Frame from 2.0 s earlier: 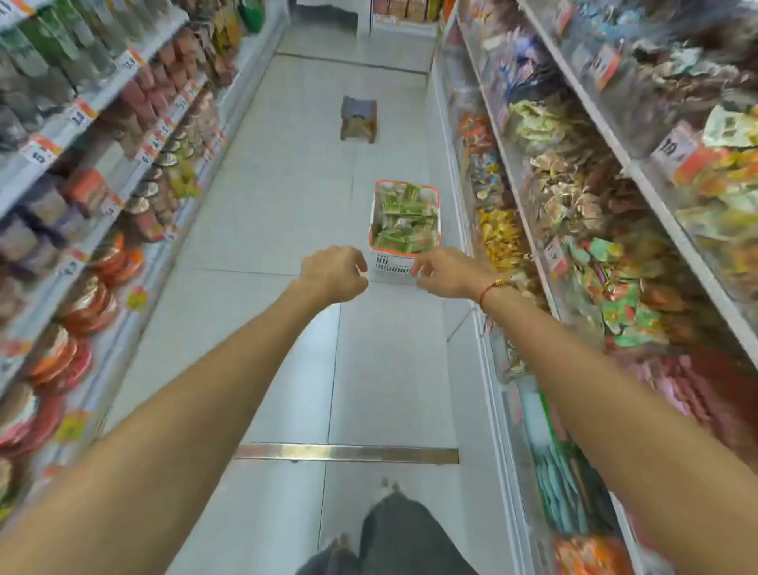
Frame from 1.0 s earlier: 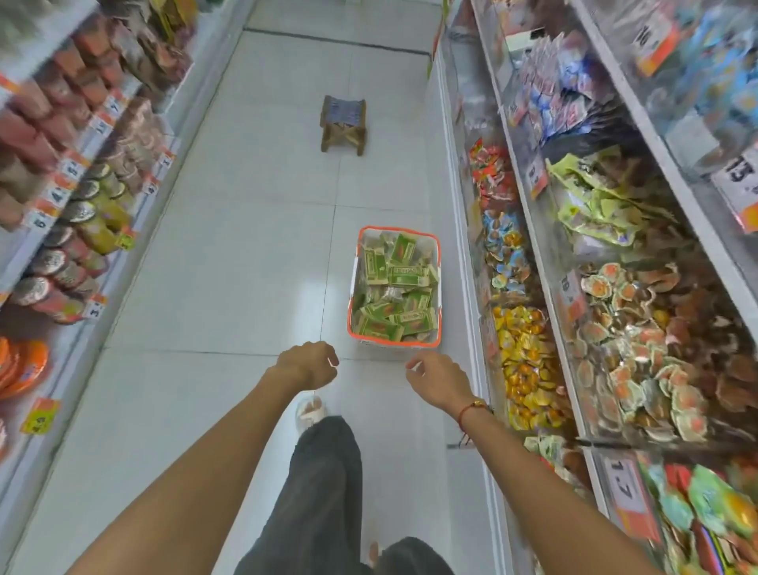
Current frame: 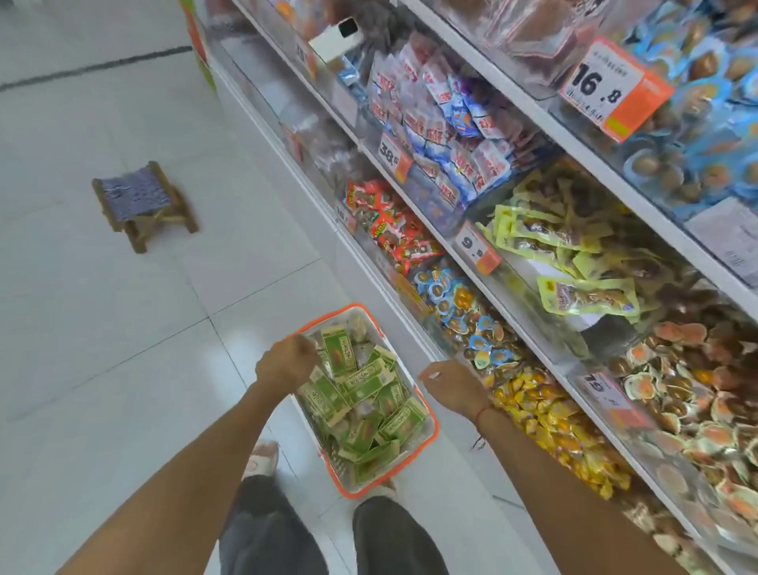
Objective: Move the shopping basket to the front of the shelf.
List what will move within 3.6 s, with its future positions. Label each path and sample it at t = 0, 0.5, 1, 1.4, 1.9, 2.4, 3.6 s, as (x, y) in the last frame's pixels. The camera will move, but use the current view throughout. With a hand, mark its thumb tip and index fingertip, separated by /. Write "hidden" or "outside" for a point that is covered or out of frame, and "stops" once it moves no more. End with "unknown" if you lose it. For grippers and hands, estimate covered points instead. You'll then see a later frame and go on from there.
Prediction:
white shopping basket with orange handles: (361, 400) (361, 400) (361, 400) (348, 394) (347, 387) (323, 399) (105, 243)
left hand: (307, 351)/(319, 351) (286, 334)/(291, 325) (304, 334)/(303, 319) (307, 330)/(301, 324) (336, 365)/(334, 368) (302, 381)/(297, 384) (36, 204)/(30, 208)
right hand: (424, 376)/(417, 380) (407, 417)/(409, 413) (395, 444)/(410, 457) (399, 465)/(403, 465) (381, 411)/(381, 410) (360, 418)/(358, 408) (171, 199)/(160, 199)

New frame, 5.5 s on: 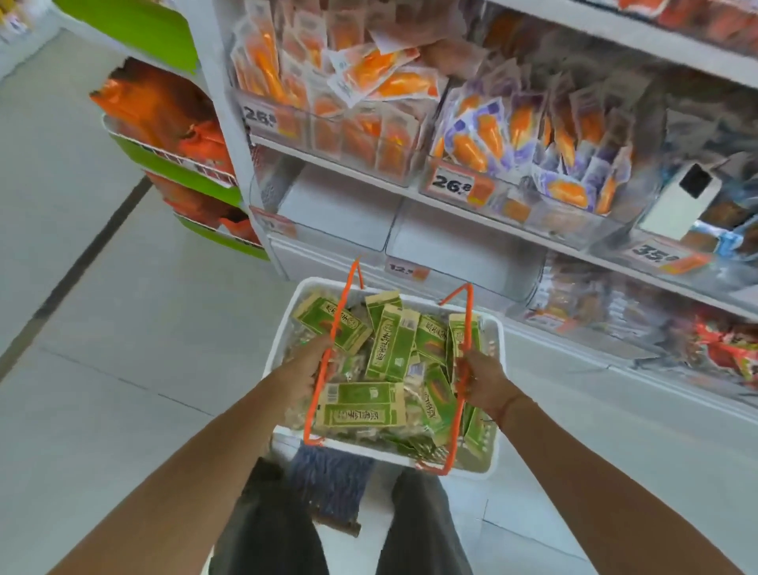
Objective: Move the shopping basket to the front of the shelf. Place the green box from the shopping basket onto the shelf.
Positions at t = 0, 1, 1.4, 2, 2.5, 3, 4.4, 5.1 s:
white shopping basket with orange handles: (384, 376) (351, 360) (349, 364) (355, 361) (358, 360) (361, 359) (386, 307) (386, 307)
green sunflower seed packet: (393, 344) (393, 344) (393, 344) (393, 344) (393, 344) (393, 344) (363, 310) (341, 309)
left hand: (334, 343)/(336, 358) (321, 333)/(327, 341) (330, 322)/(331, 329) (292, 304)/(295, 302) (290, 310)/(293, 300) (293, 310)/(294, 299) (345, 290)/(359, 313) (339, 307)/(341, 299)
right hand: (462, 352)/(457, 357) (405, 351)/(403, 349) (384, 340)/(384, 343) (434, 365)/(441, 340) (439, 374)/(445, 357) (443, 369)/(448, 350) (374, 316)/(367, 311) (366, 333)/(371, 331)

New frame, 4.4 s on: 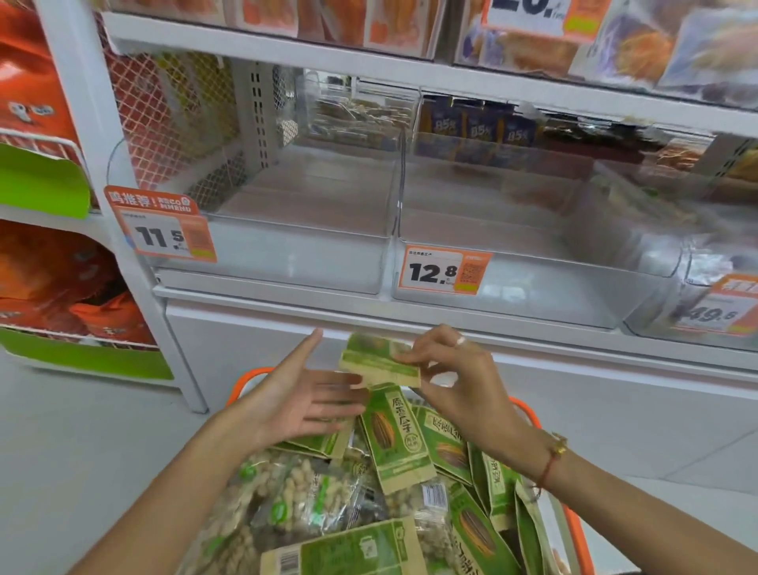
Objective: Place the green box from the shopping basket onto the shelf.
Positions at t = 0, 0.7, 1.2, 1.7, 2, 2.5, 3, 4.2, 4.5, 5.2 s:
green sunflower seed packet: (380, 359) (320, 395) (329, 372) (360, 299) (433, 224) hidden hidden hidden hidden hidden
green sunflower seed packet: (396, 436) (388, 440) (361, 399) (396, 333) (492, 242) (463, 175) (425, 179) (426, 178) (426, 171) (426, 171)
left hand: (327, 335)/(363, 390) (317, 390)/(317, 374) (341, 370)/(357, 371) (378, 312)/(380, 297) (383, 157)/(386, 145) (411, 184)/(411, 159) (408, 188)/(408, 167) (409, 190)/(407, 171) (418, 206)/(402, 174) (315, 428)/(307, 387)
right hand: (406, 372)/(392, 356) (380, 446)/(390, 437) (378, 387)/(370, 388) (401, 330)/(406, 301) (482, 233)/(461, 248) (465, 170)/(467, 176) (424, 176)/(439, 165) (437, 182)/(457, 166) (468, 210)/(460, 200) (407, 441)/(408, 403)

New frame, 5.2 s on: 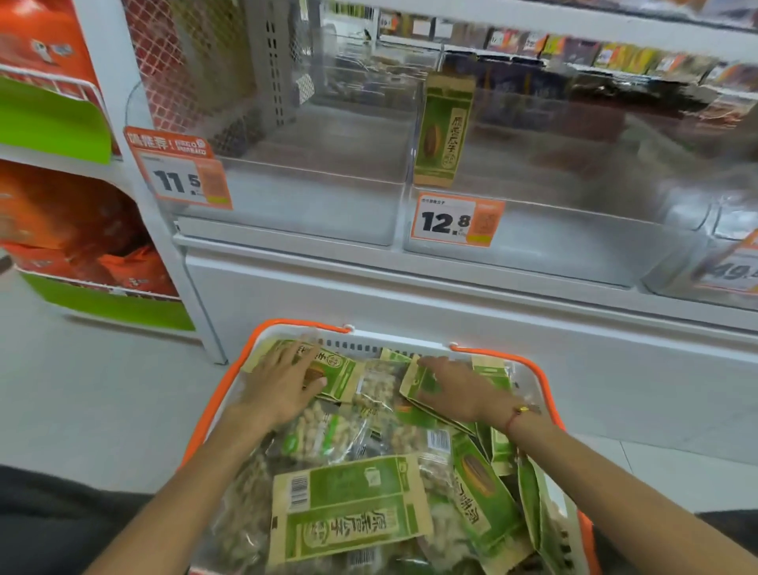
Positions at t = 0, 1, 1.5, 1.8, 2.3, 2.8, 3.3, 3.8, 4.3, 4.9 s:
green sunflower seed packet: (310, 369) (307, 361) (339, 279) (351, 293) (415, 163) hidden hidden hidden hidden hidden
green sunflower seed packet: (436, 392) (421, 364) (380, 317) (388, 308) (472, 183) (464, 133) (444, 150) (443, 143) (444, 144) (447, 138)
left hand: (327, 374)/(320, 337) (304, 360)/(296, 356) (348, 282)/(362, 282) (385, 298)/(380, 278) (431, 135)/(427, 137) (429, 139)/(424, 105) (433, 150)/(425, 106) (434, 154)/(425, 108) (435, 153)/(425, 107) (434, 130)/(425, 90)
right hand: (414, 390)/(417, 357) (424, 361)/(419, 349) (394, 306)/(393, 293) (400, 298)/(405, 282) (471, 182)/(459, 181) (466, 133)/(467, 140) (430, 170)/(456, 141) (436, 158)/(459, 138) (442, 153)/(461, 140) (473, 155)/(483, 136)

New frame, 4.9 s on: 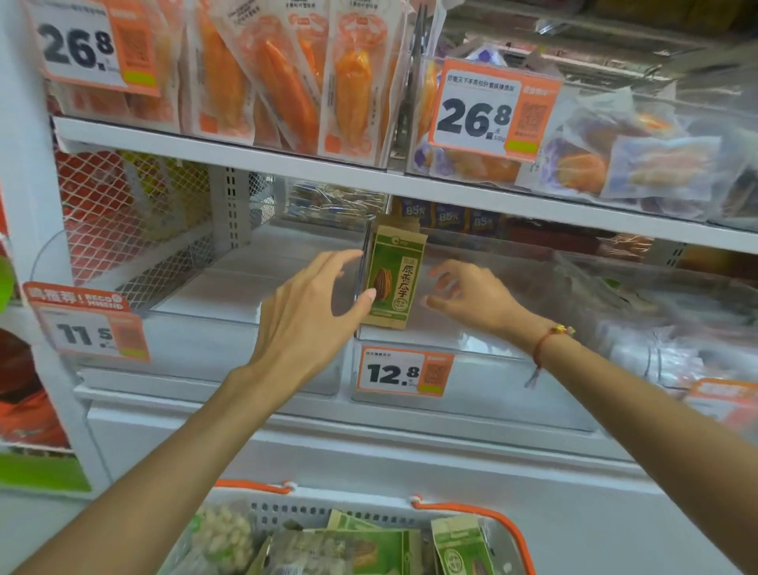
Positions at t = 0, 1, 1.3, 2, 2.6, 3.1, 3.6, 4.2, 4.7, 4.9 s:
green sunflower seed packet: hidden outside outside outside (288, 558) outside (315, 425) (430, 242) hidden hidden
green sunflower seed packet: (462, 547) (462, 547) (462, 547) outside (425, 556) (363, 541) (376, 446) (437, 284) (391, 289) (392, 287)
left hand: (373, 288)/(364, 249) outside outside (316, 563)/(325, 535) (290, 522)/(303, 514) outside/(347, 533) (360, 478)/(368, 427) (366, 282)/(364, 245) (361, 304)/(363, 269) (360, 308)/(362, 271)
right hand: (419, 297)/(427, 277) outside outside outside outside/(435, 552) (356, 539)/(359, 486) (382, 469)/(379, 403) (436, 303)/(457, 249) (390, 292)/(411, 270) (387, 289)/(416, 277)

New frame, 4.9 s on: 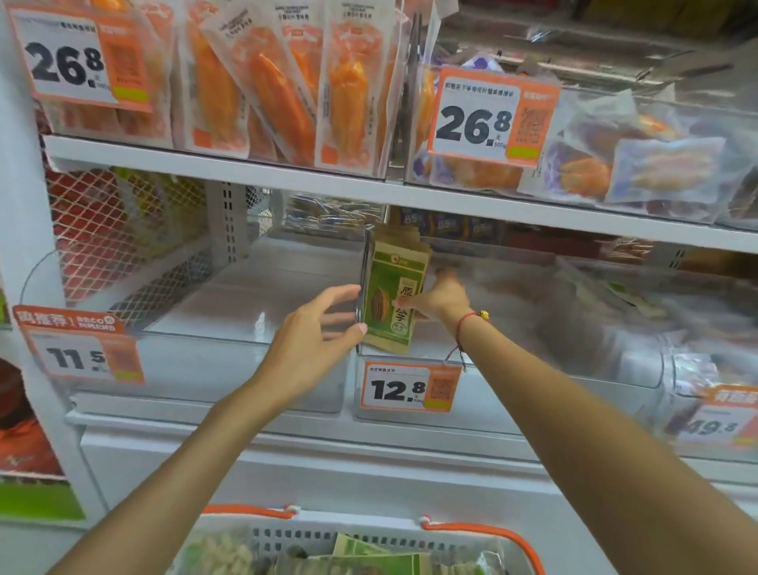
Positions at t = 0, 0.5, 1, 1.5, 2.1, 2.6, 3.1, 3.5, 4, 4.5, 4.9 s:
left hand: (362, 323)/(363, 284) (362, 324)/(363, 282) (390, 334)/(364, 275) (402, 347)/(362, 271) (400, 347)/(362, 274) (380, 289)/(394, 243) (383, 293)/(382, 253) (376, 304)/(355, 261) (389, 360)/(361, 281) (383, 373)/(361, 285) (385, 371)/(361, 284)
right hand: (388, 301)/(418, 288) (404, 303)/(421, 285) (409, 301)/(411, 306) (403, 308)/(405, 295) (416, 302)/(422, 294) (416, 306)/(423, 292) (415, 309)/(421, 301) (401, 323)/(417, 302) (397, 304)/(417, 276) (390, 316)/(405, 311) (408, 313)/(409, 302)

